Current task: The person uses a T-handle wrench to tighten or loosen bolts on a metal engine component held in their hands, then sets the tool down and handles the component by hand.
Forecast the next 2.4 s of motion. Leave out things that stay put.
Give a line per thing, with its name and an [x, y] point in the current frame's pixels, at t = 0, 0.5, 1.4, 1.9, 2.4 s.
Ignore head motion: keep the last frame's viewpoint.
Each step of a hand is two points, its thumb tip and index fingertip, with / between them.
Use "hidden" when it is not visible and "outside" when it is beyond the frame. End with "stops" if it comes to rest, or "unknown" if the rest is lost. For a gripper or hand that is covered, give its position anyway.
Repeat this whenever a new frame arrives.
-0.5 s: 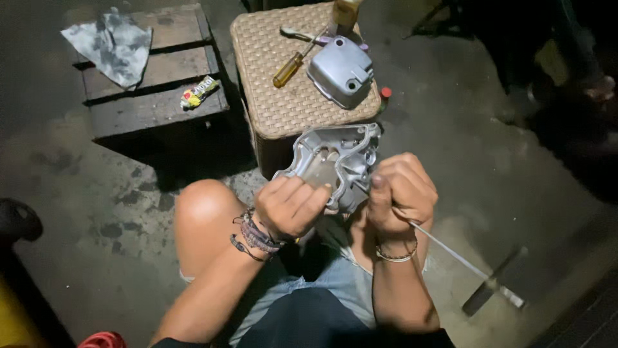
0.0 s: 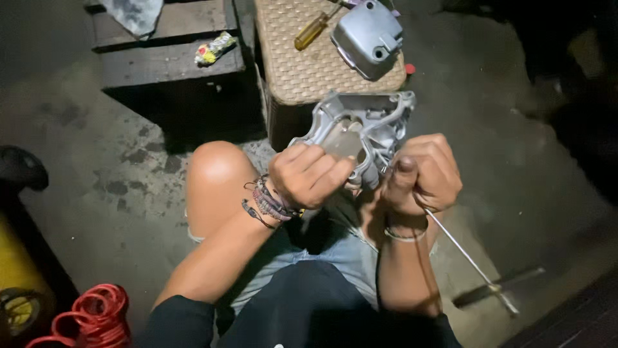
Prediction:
open silver metal engine cover: [355, 138] [365, 154] [333, 183] [325, 169] [329, 178]
T-handle wrench: [462, 251] [498, 261] [497, 229] [478, 159] [484, 206]
left hand: [350, 175]/[351, 162] [340, 195]/[328, 168] [301, 229]/[285, 194] [310, 230]/[285, 193] [308, 230]/[289, 196]
right hand: [403, 156]/[391, 174] [515, 207]/[465, 202] [371, 190]/[364, 194] [363, 172]/[371, 186] [356, 188]/[368, 202]

